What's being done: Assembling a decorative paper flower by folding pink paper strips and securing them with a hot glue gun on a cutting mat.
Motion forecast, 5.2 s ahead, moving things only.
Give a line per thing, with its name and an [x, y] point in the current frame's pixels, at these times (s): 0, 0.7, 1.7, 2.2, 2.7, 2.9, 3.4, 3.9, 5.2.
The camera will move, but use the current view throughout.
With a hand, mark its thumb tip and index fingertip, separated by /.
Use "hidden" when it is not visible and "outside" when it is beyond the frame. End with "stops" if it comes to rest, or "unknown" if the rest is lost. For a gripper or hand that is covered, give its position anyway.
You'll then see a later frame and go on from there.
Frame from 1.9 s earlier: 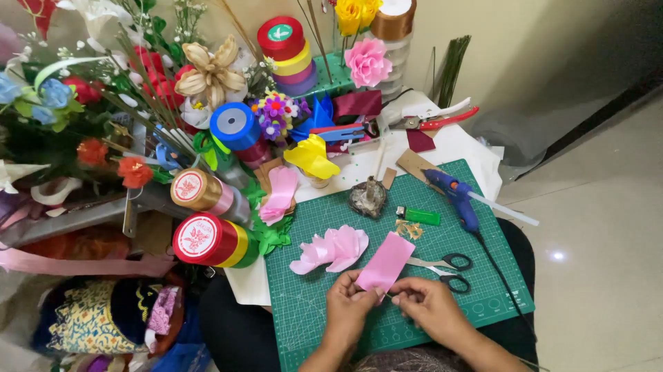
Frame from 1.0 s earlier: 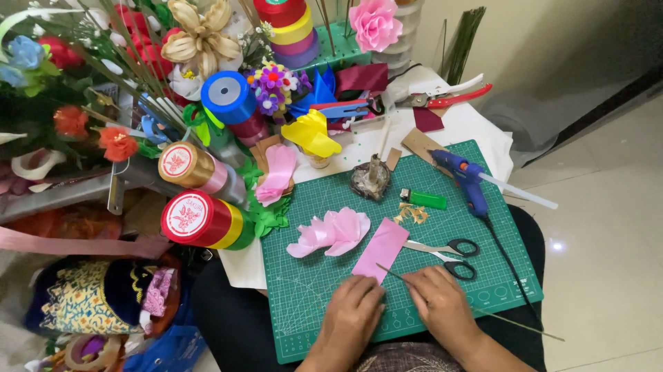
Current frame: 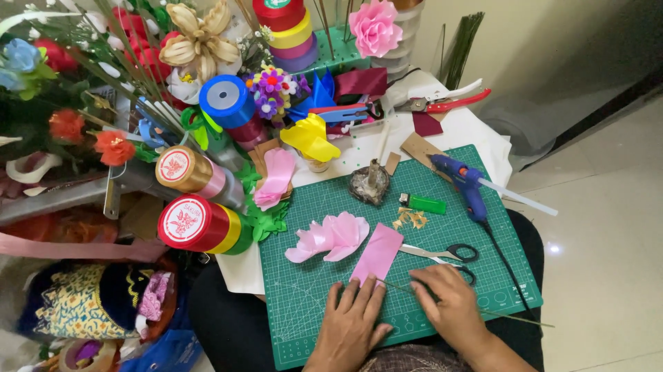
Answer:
pink ribbon strip: [377, 255] [379, 255] [371, 282] [371, 281] [372, 281] [374, 280] [373, 280] [380, 276] [378, 271]
thin green wire stem: [466, 309] [482, 285] [465, 251] stops
left hand: [393, 325]/[382, 284] [373, 274]/[359, 268] [356, 284]/[358, 285] [363, 294]/[363, 290] [362, 288]/[363, 270] [358, 289]/[361, 286] [361, 289]/[362, 293] [361, 285]/[362, 291] [377, 309]/[363, 284]
right hand: [412, 285]/[410, 272] [429, 240]/[429, 238] [372, 272]/[372, 268] [385, 281]/[377, 273] [389, 281]/[380, 274] [388, 284]/[380, 274] [380, 280]/[383, 275] [394, 274]/[401, 263] [457, 191]/[468, 185]

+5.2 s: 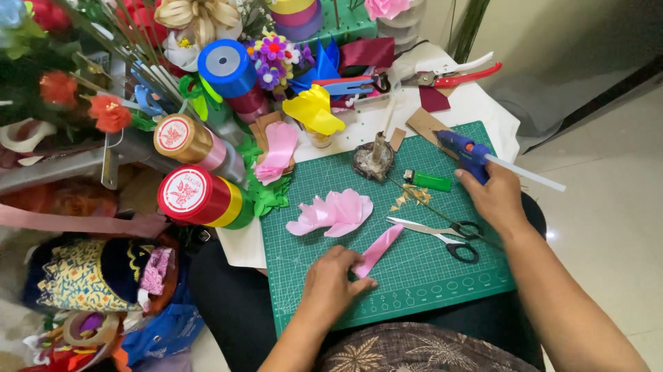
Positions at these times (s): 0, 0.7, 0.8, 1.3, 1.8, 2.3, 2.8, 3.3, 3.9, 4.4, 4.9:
blue hot glue gun: [468, 153] [462, 248] [451, 251] [441, 244] [438, 239] [434, 249] [416, 268] [396, 282] [436, 257] [507, 165] [482, 150]
left hand: [375, 287]/[362, 262] [377, 261]/[360, 263] [370, 258]/[360, 263] [366, 259]/[370, 245] [366, 256]/[369, 246] [365, 253]/[371, 245] [364, 253]/[372, 246] [366, 253]/[372, 248] [369, 255]/[372, 248] [369, 264]/[369, 254] [368, 275]/[366, 262]
right hand: [460, 171]/[471, 165] [463, 269]/[462, 277] [452, 270]/[450, 268] [442, 262]/[444, 253] [438, 256]/[446, 258] [436, 268]/[447, 264] [417, 287]/[429, 278] [400, 299]/[405, 285] [437, 275]/[444, 263] [502, 180]/[506, 190] [474, 171]/[491, 155]

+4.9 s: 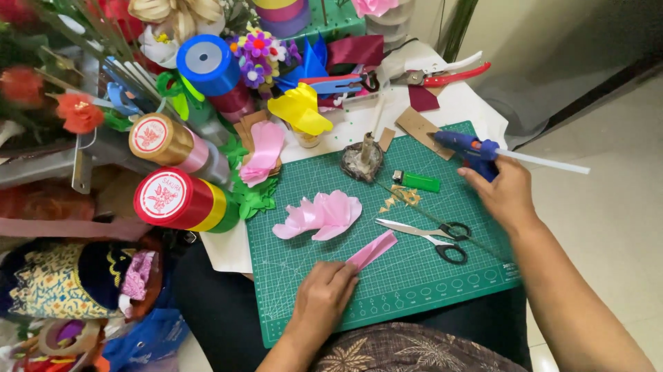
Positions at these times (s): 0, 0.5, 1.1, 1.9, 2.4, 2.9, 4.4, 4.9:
blue hot glue gun: [469, 149] [474, 152] [474, 152] [474, 152] [474, 152] [474, 152] [469, 150] [559, 215]
left hand: [356, 277]/[354, 264] [357, 275]/[354, 266] [356, 274]/[355, 266] [347, 274]/[355, 266] [346, 278]/[354, 266] [363, 304]/[355, 268] [353, 262]/[354, 263] [353, 257]/[357, 263]
right hand: [462, 170]/[479, 154] [480, 197]/[477, 196] [391, 244]/[387, 238] [397, 252]/[388, 241] [395, 252]/[387, 242] [406, 264]/[387, 243] [460, 165]/[469, 164] [545, 231]/[555, 239]

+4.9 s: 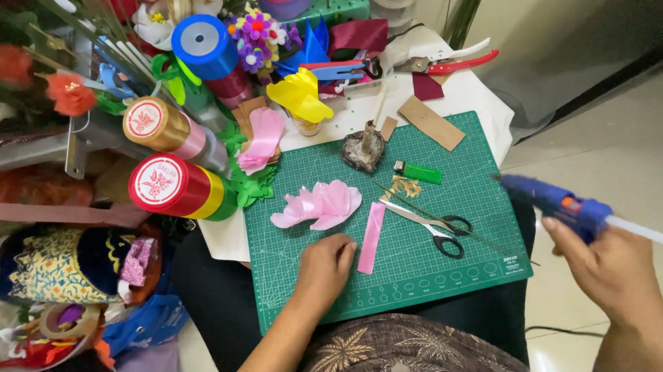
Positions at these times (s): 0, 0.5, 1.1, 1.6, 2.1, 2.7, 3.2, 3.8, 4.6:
thin green wire stem: [456, 225] [456, 225] [456, 225] [456, 225] [456, 225] [456, 225] [456, 225] [453, 225] [454, 291]
blue hot glue gun: [565, 207] [416, 272] [404, 274] [401, 275] [409, 278] [504, 153] [469, 126] stops
left hand: [352, 246]/[356, 253] [342, 258]/[365, 257] [348, 256]/[363, 256] [351, 257]/[363, 258] [350, 257]/[363, 258] [347, 261]/[362, 261] [340, 262]/[359, 256] [334, 261]/[347, 253] [338, 278]/[339, 268]
right hand: [549, 223]/[559, 232] [419, 287]/[420, 279] [409, 289]/[410, 285] [404, 289]/[410, 278] [412, 294]/[419, 283] [496, 166]/[505, 165] [462, 143]/[469, 134] [440, 225]/[442, 214] [422, 293]/[412, 274]

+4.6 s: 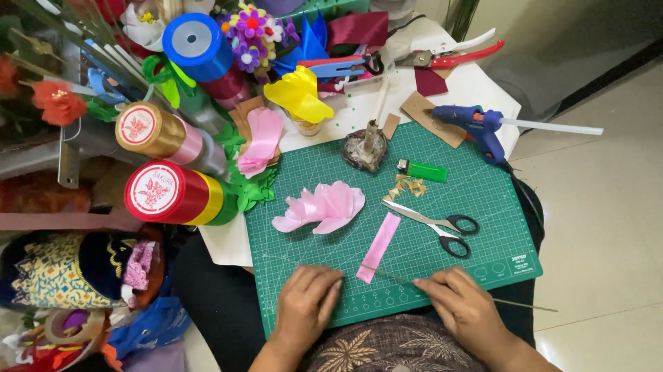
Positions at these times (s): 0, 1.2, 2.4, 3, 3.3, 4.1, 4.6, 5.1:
pink ribbon strip: [379, 247] [382, 244] [383, 244] [383, 244] [384, 244] [375, 259] [360, 263] [321, 258]
thin green wire stem: [459, 292] [464, 312] [473, 318] [471, 317] [469, 316] [465, 320] [459, 297] [413, 269]
left hand: [340, 282]/[341, 273] [367, 300]/[366, 282] [368, 299]/[361, 284] [368, 298]/[360, 285] [362, 298]/[359, 280] [359, 274]/[357, 251] [350, 290]/[349, 258] [319, 286]/[311, 260]
right hand: [426, 295]/[416, 277] [430, 310]/[417, 286] [433, 314]/[417, 293] [433, 315]/[415, 295] [435, 314]/[415, 294] [432, 324]/[417, 306] [426, 306]/[411, 298] [383, 279]/[377, 277]

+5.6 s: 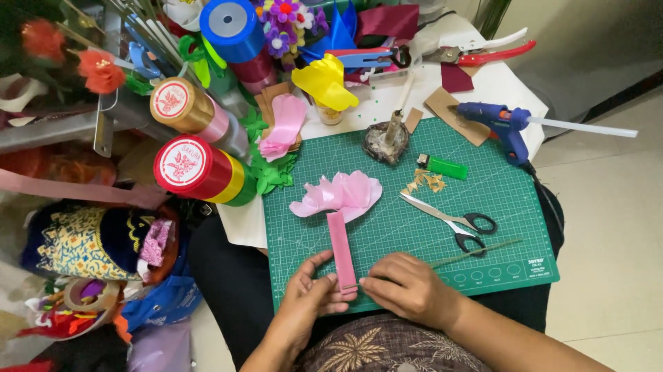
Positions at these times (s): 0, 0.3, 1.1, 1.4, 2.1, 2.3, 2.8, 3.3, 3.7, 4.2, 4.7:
left hand: [335, 272]/[333, 253] [333, 273]/[338, 252] [360, 294]/[329, 246] [360, 294]/[323, 245] [349, 281]/[311, 245] [352, 282]/[315, 247] [353, 288]/[313, 245] [348, 285]/[312, 248] [347, 281]/[316, 248] stops

